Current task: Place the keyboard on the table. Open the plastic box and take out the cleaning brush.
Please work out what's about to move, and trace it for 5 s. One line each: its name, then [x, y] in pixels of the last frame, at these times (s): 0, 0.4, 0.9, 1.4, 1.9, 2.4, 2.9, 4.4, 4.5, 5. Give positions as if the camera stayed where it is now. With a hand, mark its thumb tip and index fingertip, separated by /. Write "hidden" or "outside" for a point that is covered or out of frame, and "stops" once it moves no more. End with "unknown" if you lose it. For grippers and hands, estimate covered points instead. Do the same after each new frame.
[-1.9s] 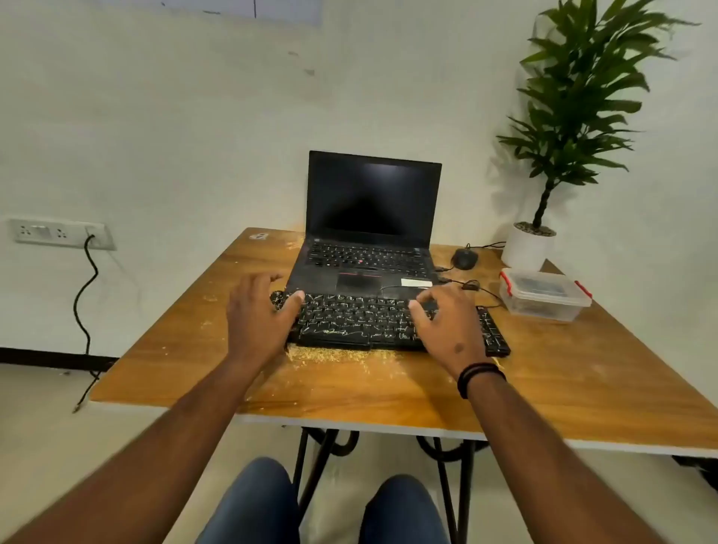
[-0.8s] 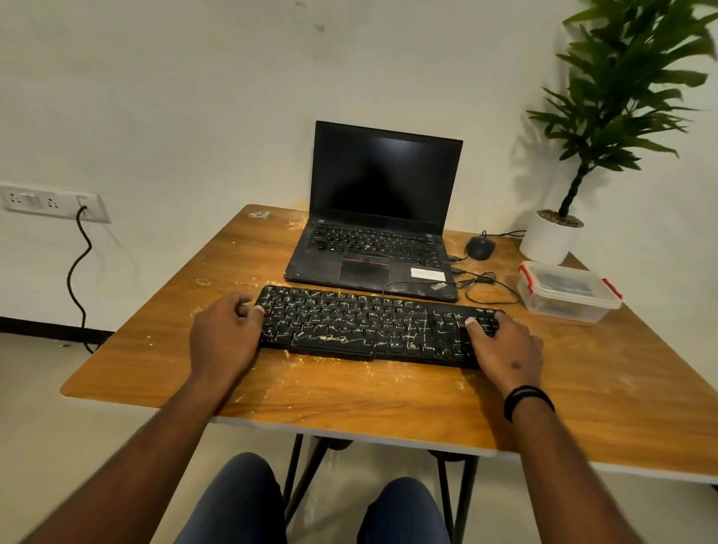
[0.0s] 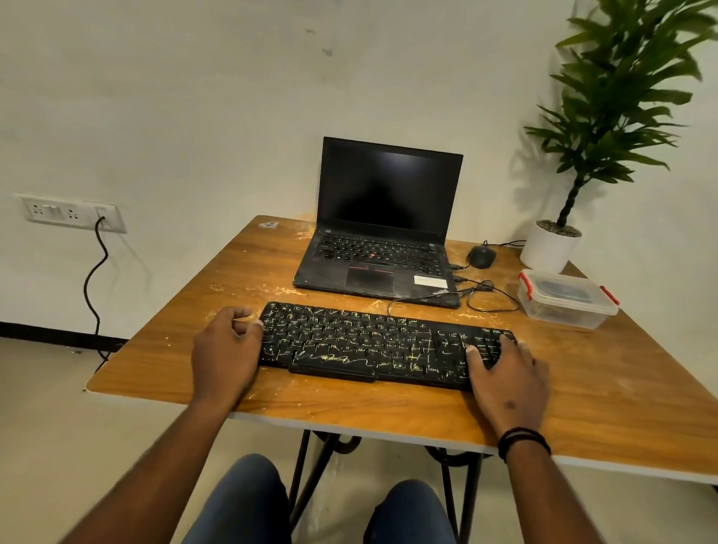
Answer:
clear plastic box lid: [568, 292] [568, 292] [568, 292] [568, 292] [568, 292] [568, 291] [593, 274] [598, 379] stops
left hand: [255, 321]/[251, 311] [271, 314]/[260, 298] [513, 272]/[509, 263] [530, 267]/[522, 282] [521, 276]/[521, 280] [516, 276]/[517, 284] [535, 264]/[543, 265] [561, 289]/[558, 277] [562, 293]/[553, 274] [555, 302]/[552, 287]
right hand: [473, 349]/[506, 341] [476, 346]/[509, 339] [587, 279]/[602, 272] [610, 290]/[601, 303] [612, 288]/[604, 306] [626, 297]/[619, 306] [653, 277]/[644, 302] [614, 283]/[610, 276] [598, 282]/[595, 272] [577, 294]/[576, 288]

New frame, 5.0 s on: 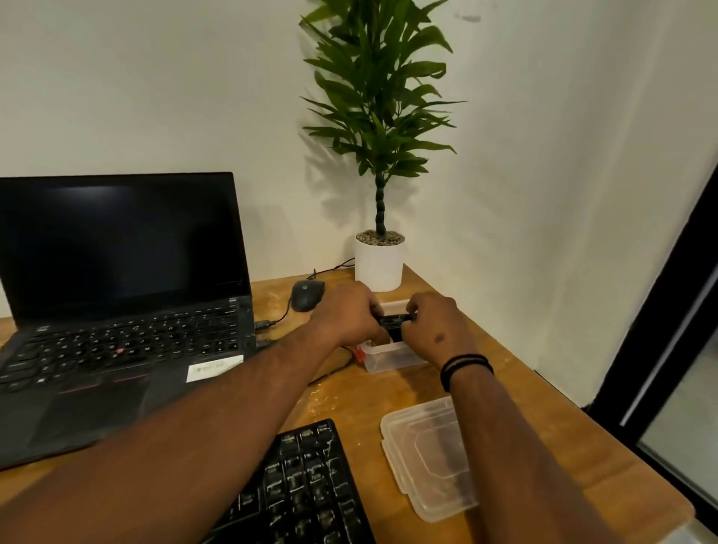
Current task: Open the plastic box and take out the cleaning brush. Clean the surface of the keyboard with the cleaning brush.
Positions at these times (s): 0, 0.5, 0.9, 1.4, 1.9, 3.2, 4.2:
black cleaning brush: [394, 326] [363, 281] [145, 345] outside outside outside outside
left hand: [389, 339]/[384, 318] [347, 298]/[340, 246] outside/[63, 263] outside outside outside outside
right hand: [409, 322]/[408, 312] [382, 269]/[373, 272] [112, 321]/[57, 332] outside outside outside outside

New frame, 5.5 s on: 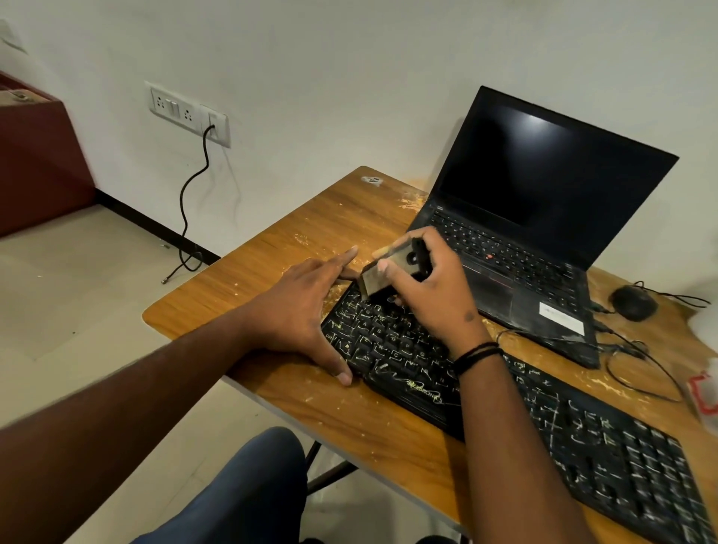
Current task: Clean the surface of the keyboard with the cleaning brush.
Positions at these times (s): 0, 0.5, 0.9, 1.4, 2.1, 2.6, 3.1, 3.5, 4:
black cleaning brush: [395, 269] [400, 265] [396, 272] [404, 269] [403, 276] [423, 261] [406, 268] [423, 263] [419, 271]
right hand: [386, 257]/[398, 245] [387, 259]/[402, 244] [378, 277]/[390, 258] [387, 271]/[397, 249] [388, 276]/[397, 257] [409, 255]/[422, 238] [387, 272]/[401, 252] [408, 257]/[430, 240] [399, 272]/[420, 251]

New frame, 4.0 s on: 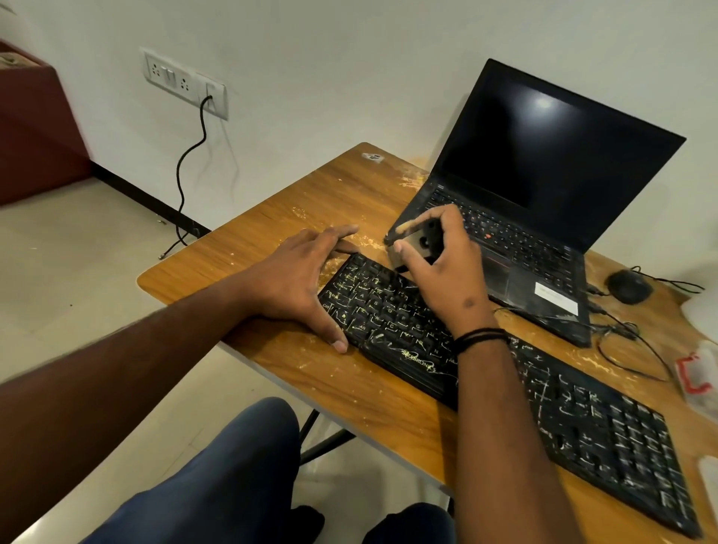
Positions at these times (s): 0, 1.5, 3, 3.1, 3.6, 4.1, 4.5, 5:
black cleaning brush: [416, 243] [437, 256] [399, 237] [389, 237] [382, 245] [384, 243] [373, 246] [365, 251]
right hand: [396, 244]/[418, 223] [420, 249]/[438, 233] [395, 227]/[413, 204] [382, 227]/[397, 209] [373, 232]/[385, 218] [365, 233]/[390, 211] [357, 236]/[370, 225] [350, 242]/[362, 232]

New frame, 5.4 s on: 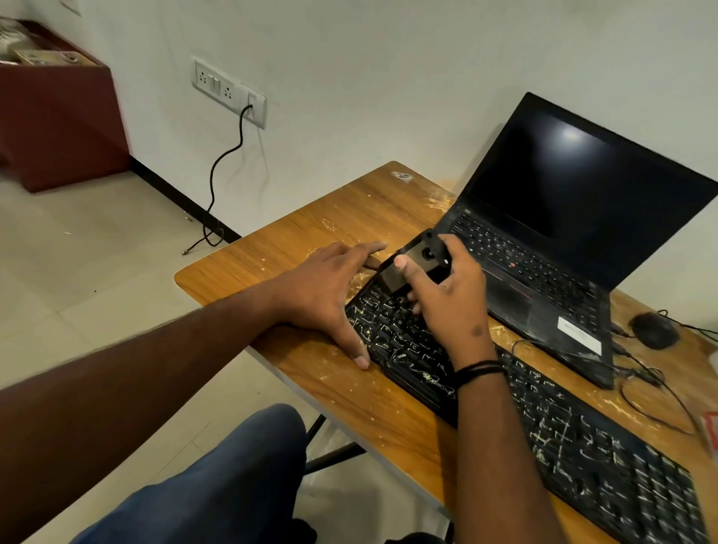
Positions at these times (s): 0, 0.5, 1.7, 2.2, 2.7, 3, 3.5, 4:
black cleaning brush: [413, 264] [406, 265] [392, 273] [400, 267] [392, 282] [404, 280] [379, 278] [405, 274]
right hand: [397, 255]/[413, 243] [390, 258]/[407, 247] [376, 274]/[388, 258] [389, 262]/[402, 245] [382, 274]/[393, 257] [391, 270]/[404, 256] [359, 274]/[370, 252] [393, 266]/[405, 253]

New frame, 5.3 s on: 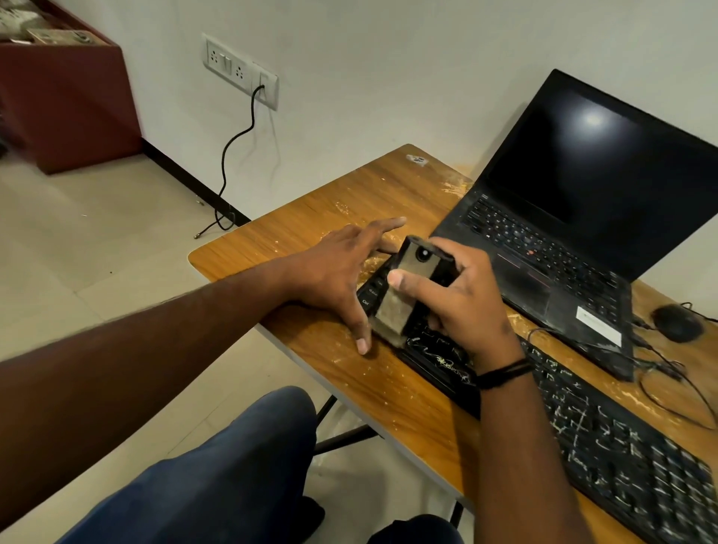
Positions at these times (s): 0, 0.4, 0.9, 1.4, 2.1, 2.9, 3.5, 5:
black cleaning brush: [411, 289] [406, 286] [416, 264] [426, 257] [438, 257] [434, 268] [448, 274] [456, 268]
left hand: [369, 345]/[404, 218] [366, 345]/[405, 219] [372, 344]/[407, 220] [375, 343]/[408, 220] [376, 345]/[408, 220] [384, 342]/[408, 223] stops
right hand: [387, 275]/[402, 269] [387, 273]/[400, 262] [397, 252]/[408, 240] [408, 241]/[423, 237] [427, 236]/[437, 237] [434, 251]/[446, 252] [445, 251]/[454, 249] [454, 249]/[465, 249]

